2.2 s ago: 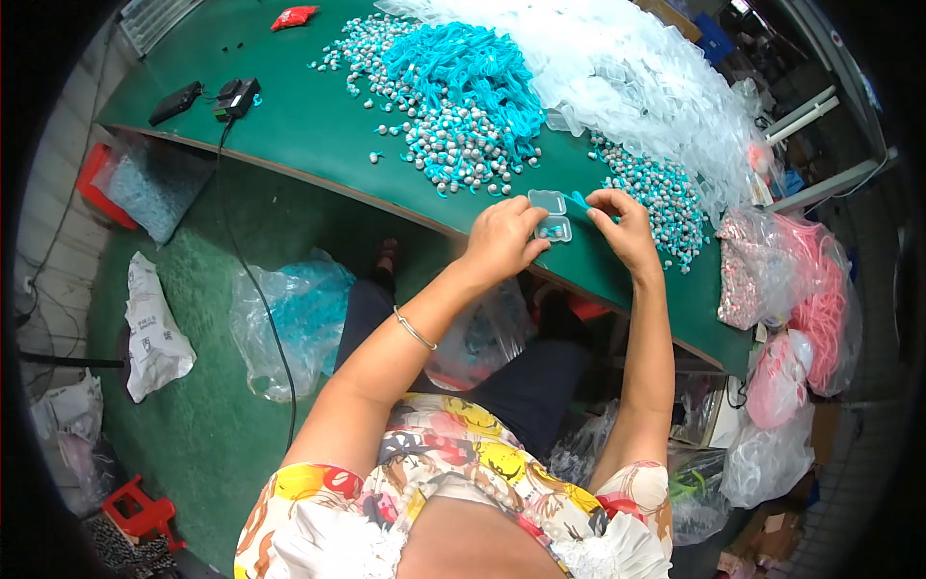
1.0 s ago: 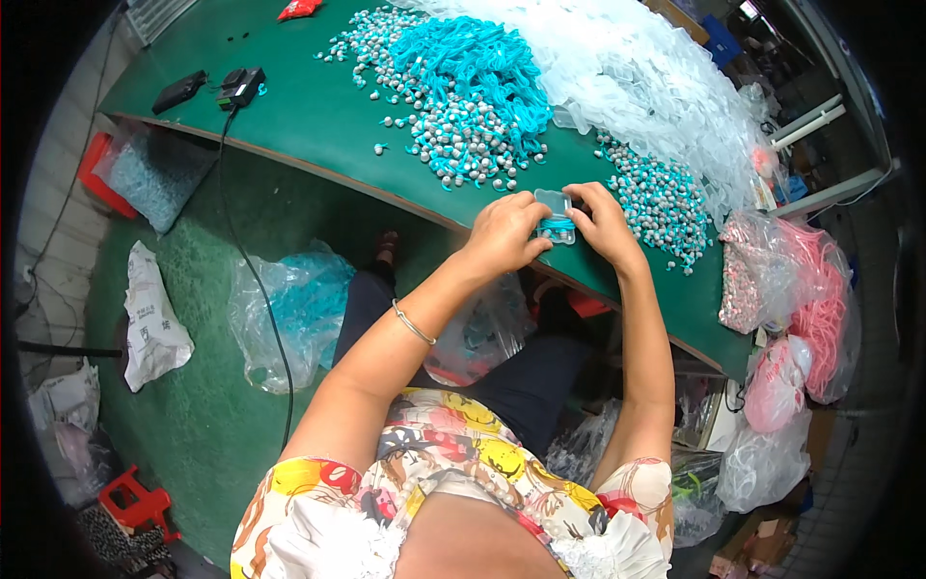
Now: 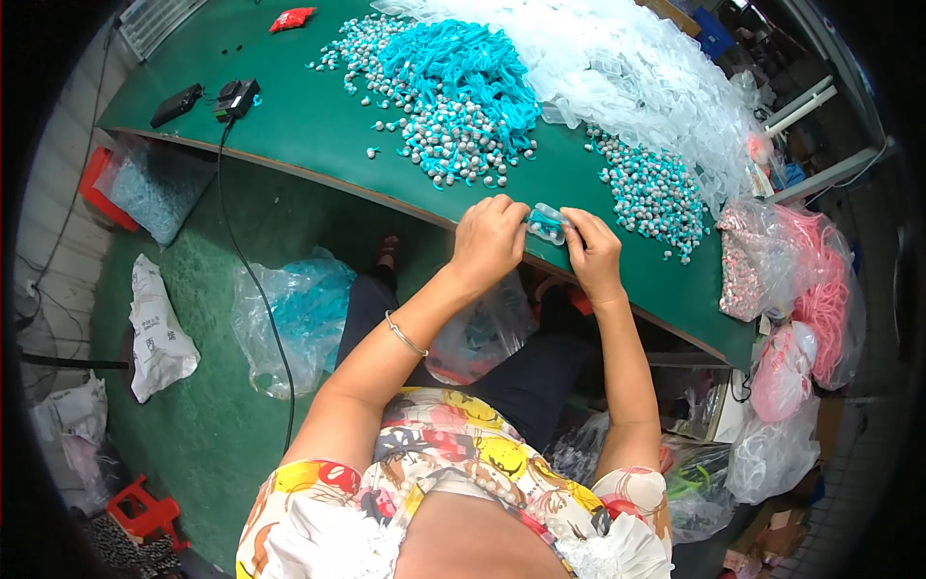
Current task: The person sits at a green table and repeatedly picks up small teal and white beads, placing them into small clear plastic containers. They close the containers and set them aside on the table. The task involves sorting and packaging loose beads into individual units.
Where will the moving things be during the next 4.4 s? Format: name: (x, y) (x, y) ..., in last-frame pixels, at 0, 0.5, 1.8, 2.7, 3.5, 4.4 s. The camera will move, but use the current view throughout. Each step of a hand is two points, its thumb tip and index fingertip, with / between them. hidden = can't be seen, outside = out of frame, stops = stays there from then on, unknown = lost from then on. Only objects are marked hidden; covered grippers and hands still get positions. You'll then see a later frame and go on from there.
small clear plastic container: (547, 223) (548, 223) (542, 258) hidden hidden hidden
small clear plastic container: hidden hidden hidden (571, 184) (548, 214) (548, 214)
left hand: (526, 226)/(523, 214) (531, 226)/(528, 222) (530, 265)/(535, 244) (525, 327)/(529, 313) (502, 190)/(507, 187) (505, 195)/(510, 188)
right hand: (566, 225)/(565, 210) (564, 228)/(563, 213) (540, 265)/(548, 246) (587, 202)/(580, 184) (562, 254)/(558, 248) (535, 274)/(541, 262)

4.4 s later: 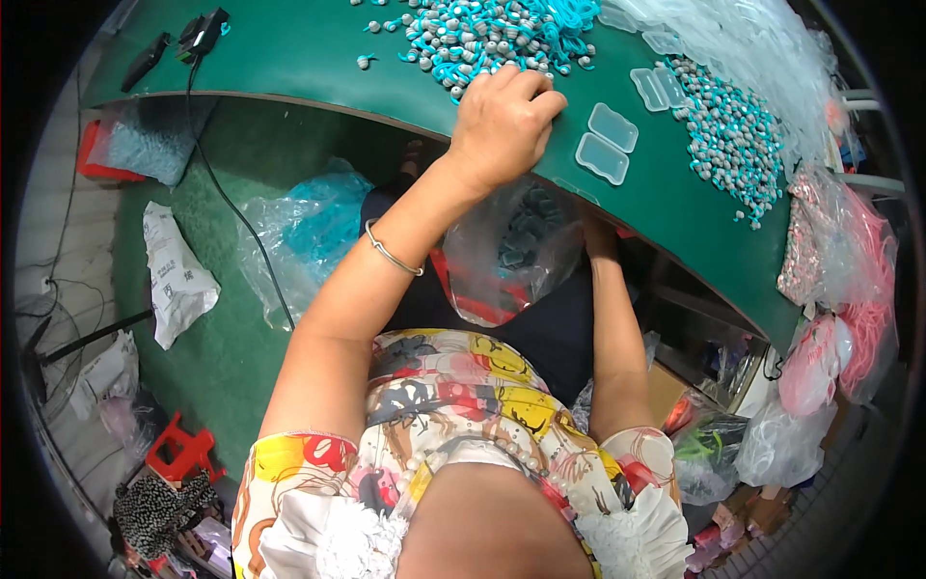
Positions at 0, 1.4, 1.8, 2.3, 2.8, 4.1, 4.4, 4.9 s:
coiled teal cord: hidden hidden hidden hidden hidden (586, 49) (636, 113) (592, 146)
left hand: (549, 112)/(556, 104) (556, 120)/(559, 109) (556, 115)/(556, 113) (561, 116)/(564, 110) (581, 159)/(591, 151) (584, 172)/(591, 137) (585, 168)/(594, 131) (582, 168)/(589, 127)
right hand: (578, 196)/(585, 182) (679, 117)/(688, 111) (662, 126)/(668, 122) (655, 148)/(659, 144) (604, 168)/(612, 156) (582, 56)/(588, 53) (636, 127)/(635, 115) (611, 158)/(612, 145)

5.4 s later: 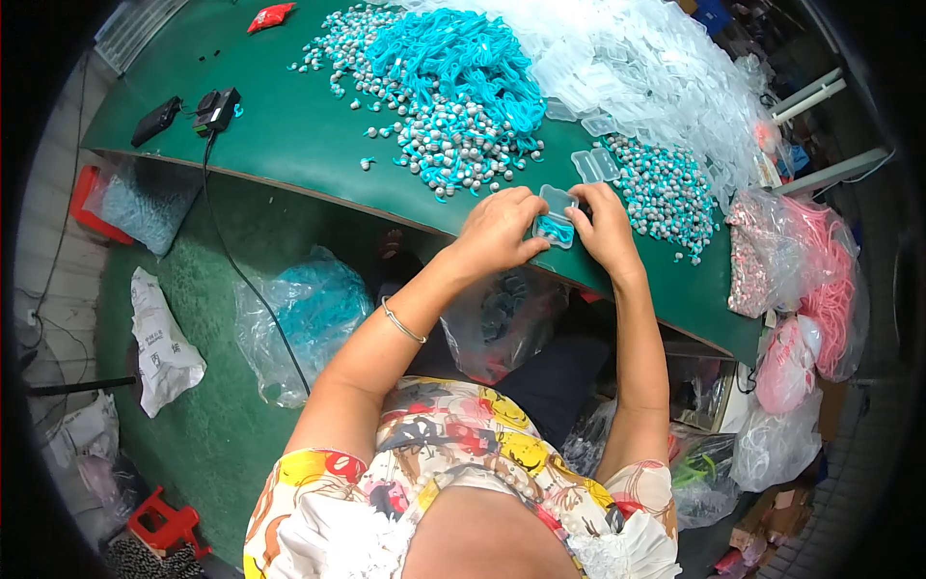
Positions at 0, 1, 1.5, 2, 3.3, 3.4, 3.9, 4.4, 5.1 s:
small clear plastic container: (556, 217) (561, 316) hidden hidden hidden hidden hidden hidden hidden
small clear plastic container: (595, 165) (589, 166) (564, 205) (559, 213) stops
coiled teal cord: hidden hidden hidden hidden hidden hidden (528, 145) (572, 167) (568, 205)
left hand: (542, 244)/(544, 210) (556, 324)/(541, 310) (499, 196)/(509, 185) (502, 208)/(500, 208) (541, 229)/(546, 210) (542, 231)/(546, 211) (542, 232)/(549, 208) (544, 231)/(552, 202) (542, 235)/(544, 205)
right hand: (572, 207)/(574, 193) (579, 189)/(584, 176) (564, 235)/(567, 227) (591, 147)/(598, 143) (564, 230)/(564, 223) (572, 219)/(570, 211) (532, 147)/(538, 141) (590, 174)/(592, 165) (584, 217)/(585, 204)

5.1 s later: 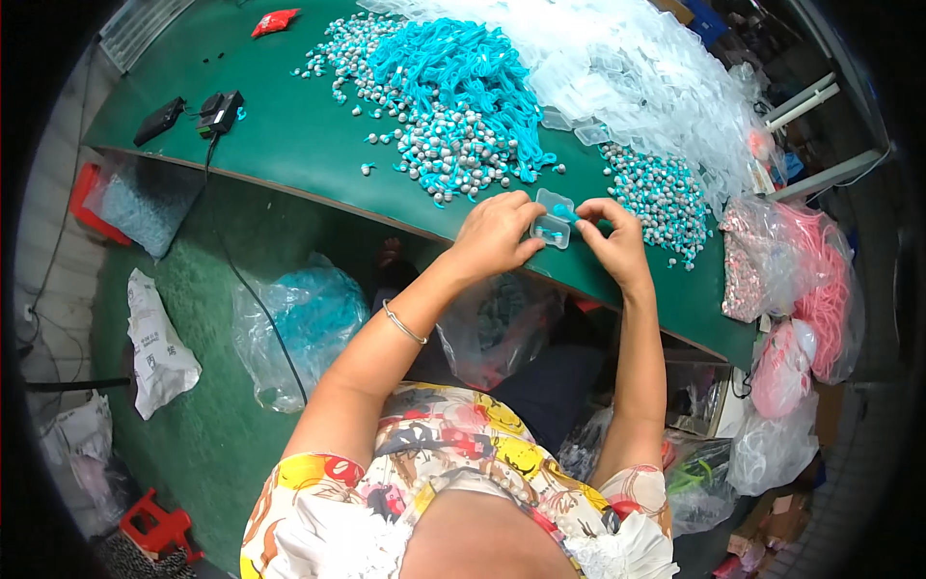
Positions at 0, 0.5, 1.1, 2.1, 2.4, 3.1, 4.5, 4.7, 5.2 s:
small clear plastic container: (551, 219) (551, 217) (557, 227) (555, 331) hidden hidden hidden hidden hidden
small clear plastic container: (592, 133) (592, 133) (592, 133) (591, 131) (606, 172) (564, 229) stops
coiled teal cord: (564, 213) (546, 227) (554, 231) hidden hidden hidden hidden hidden hidden
left hand: (539, 242)/(541, 212) (538, 242)/(541, 211) (543, 243)/(552, 197) (545, 337)/(538, 321) (528, 258)/(531, 249) (523, 209)/(520, 206) (551, 251)/(552, 220) stops
right hand: (580, 224)/(581, 212) (564, 232)/(561, 222) (579, 224)/(583, 209) (597, 141)/(594, 129) (624, 166)/(624, 154) (626, 193)/(624, 185) (582, 211)/(579, 208) (541, 181)/(548, 174) (561, 190)/(558, 181)

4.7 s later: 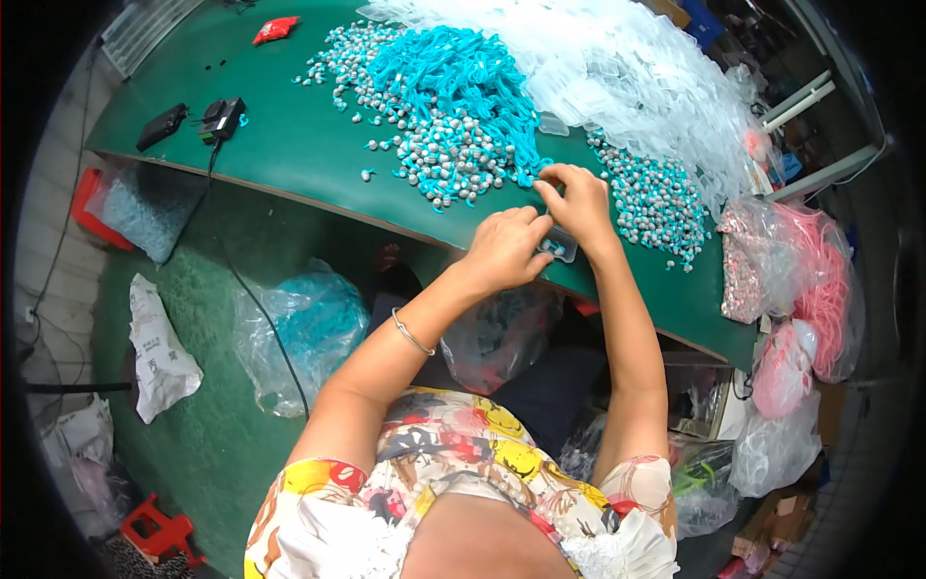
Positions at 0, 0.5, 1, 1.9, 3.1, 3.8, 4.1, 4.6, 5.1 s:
small clear plastic container: (558, 240) (558, 235) (556, 232) (561, 236) (555, 241) (548, 242) (552, 257) (542, 265) (547, 326)
coiled teal cord: (532, 177) (545, 184) (560, 233) (556, 240) (553, 241) (547, 241) hidden hidden hidden
left hand: (547, 257)/(547, 226) (547, 259)/(548, 224) (545, 257)/(545, 222) (548, 259)/(548, 222) (537, 237)/(532, 233) (523, 264)/(530, 234) (537, 265)/(548, 238) (538, 271)/(528, 263) (539, 334)/(529, 320)
right hand: (537, 185)/(543, 178) (556, 194)/(554, 185) (581, 244)/(580, 239) (570, 229)/(578, 212) (564, 251)/(564, 226) (556, 263)/(560, 229) (546, 278)/(558, 240) (543, 267)/(543, 262) (558, 145)/(554, 120)

